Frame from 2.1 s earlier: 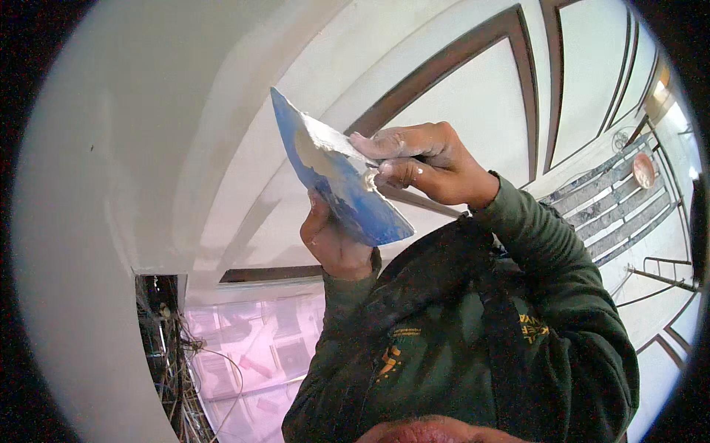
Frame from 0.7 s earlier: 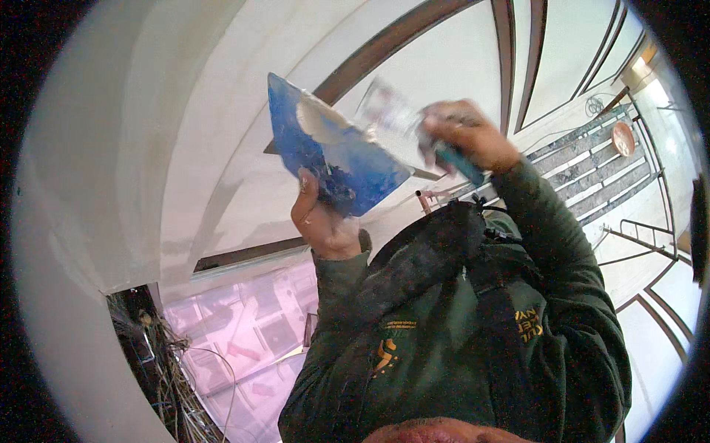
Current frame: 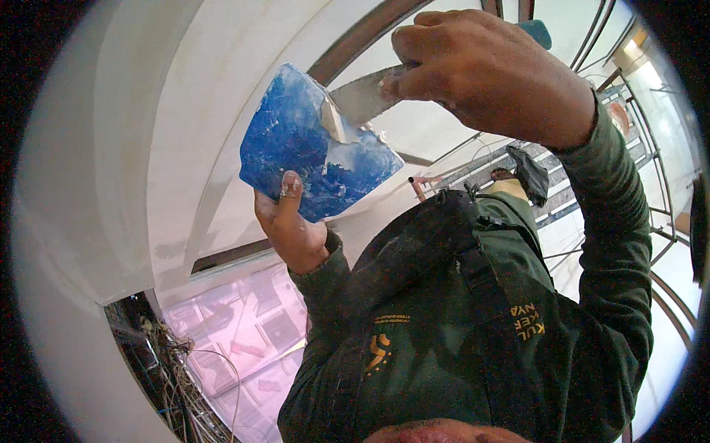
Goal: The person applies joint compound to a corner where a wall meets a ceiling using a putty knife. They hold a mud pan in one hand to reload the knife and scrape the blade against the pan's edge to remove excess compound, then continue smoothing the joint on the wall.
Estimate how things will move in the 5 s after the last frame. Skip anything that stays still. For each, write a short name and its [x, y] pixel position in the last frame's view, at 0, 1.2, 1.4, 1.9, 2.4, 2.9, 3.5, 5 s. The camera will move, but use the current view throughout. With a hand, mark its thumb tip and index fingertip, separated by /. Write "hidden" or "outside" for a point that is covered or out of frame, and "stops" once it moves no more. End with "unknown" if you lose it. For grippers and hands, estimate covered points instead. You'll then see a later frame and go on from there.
flat blue mud pan: [311, 150] [298, 157] [300, 159] [300, 159] [303, 157] [304, 163] [303, 158] [298, 163]
left hand: [294, 171]/[273, 149] [284, 182]/[277, 162] [285, 184]/[280, 165] [282, 185]/[283, 167] [283, 181]/[280, 159] [288, 186]/[281, 165] [284, 180]/[280, 160] [277, 186]/[277, 163]

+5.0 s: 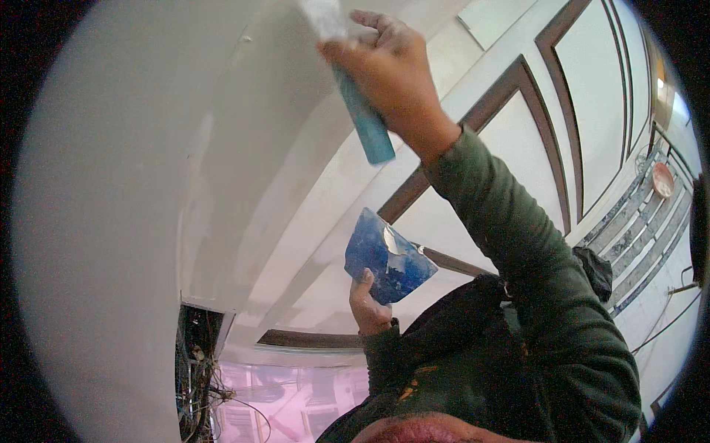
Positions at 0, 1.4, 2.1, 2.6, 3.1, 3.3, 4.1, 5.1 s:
putty knife with teal handle: [346, 80] [240, 153] [249, 72] [232, 145] [218, 121] [238, 182] [283, 129] [299, 163]
flat blue mud pan: [386, 258] [374, 277] [380, 269] [371, 290] [374, 291] [367, 294] [367, 292] [361, 281]
left hand: [369, 269]/[371, 256] [368, 288]/[364, 280] [366, 283]/[364, 276] [358, 298]/[361, 292] [356, 301]/[362, 295] [351, 304]/[358, 299] [353, 307]/[352, 297] [348, 296]/[349, 283]
right hand: [337, 41]/[340, 38] [248, 115]/[250, 131] [264, 43]/[258, 57] [242, 116]/[240, 129] [233, 92]/[228, 110] [239, 148]/[239, 165] [264, 110]/[276, 112] [282, 126]/[300, 137]

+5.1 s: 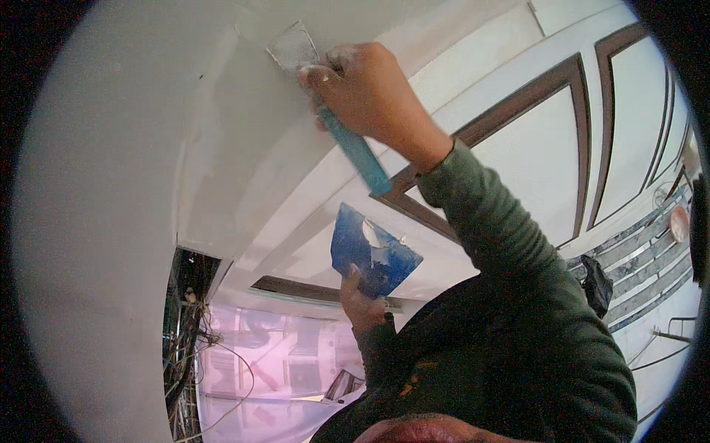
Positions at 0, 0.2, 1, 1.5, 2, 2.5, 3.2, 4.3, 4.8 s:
putty knife with teal handle: [325, 113] [306, 62] [228, 142] [302, 177] [433, 201] [418, 224] [464, 226] [374, 175] [245, 139]
flat blue mud pan: [372, 251] [372, 254] [354, 272] [346, 267] [384, 239] [391, 233] [339, 254] [335, 278] [327, 309]
left hand: [356, 267]/[358, 251] [356, 269]/[356, 255] [335, 287]/[345, 277] [334, 282]/[337, 265] [363, 250]/[373, 235] [374, 248]/[384, 227] [339, 274]/[316, 259] [333, 300]/[307, 284] [322, 333]/[305, 322]
right hand: [310, 64]/[331, 80] [309, 16]/[304, 40] [227, 104]/[228, 117] [286, 138]/[287, 153] [423, 194]/[411, 193] [411, 215]/[390, 204] [453, 203]/[450, 217] [371, 147]/[338, 151] [235, 96]/[219, 103]

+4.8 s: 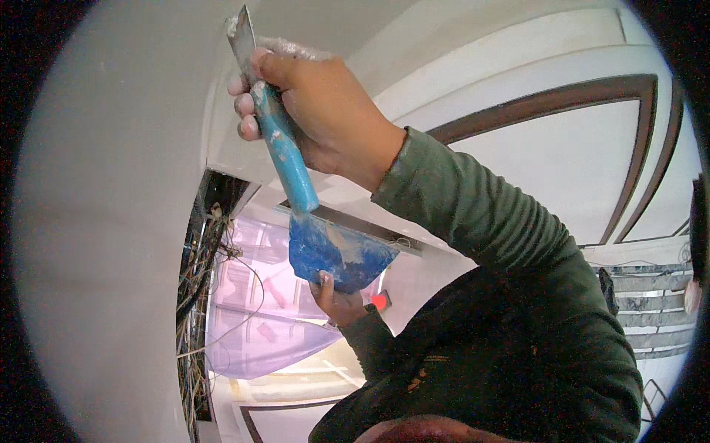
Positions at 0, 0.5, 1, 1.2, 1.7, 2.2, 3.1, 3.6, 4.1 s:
putty knife with teal handle: [264, 97] [227, 110] [238, 114] [209, 111] [250, 97] [218, 144] [214, 101] [226, 131] [193, 168]
flat blue mud pan: [337, 253] [336, 262] [337, 264] [333, 270] [332, 276] [329, 277] [329, 280] [340, 284] [344, 301]
left hand: [327, 274]/[314, 260] [322, 282]/[314, 267] [322, 283]/[315, 268] [322, 290]/[311, 274] [314, 292]/[313, 282] [312, 290]/[312, 280] [319, 294]/[311, 281] [328, 288]/[316, 273] [325, 291]/[314, 277]
right hand: [253, 57]/[239, 60] [218, 73]/[215, 83] [230, 79]/[223, 72] [212, 70]/[206, 77] [239, 106]/[236, 81] [222, 144]/[212, 119] [219, 51]/[209, 72] [225, 82]/[208, 103] [197, 107]/[189, 129]

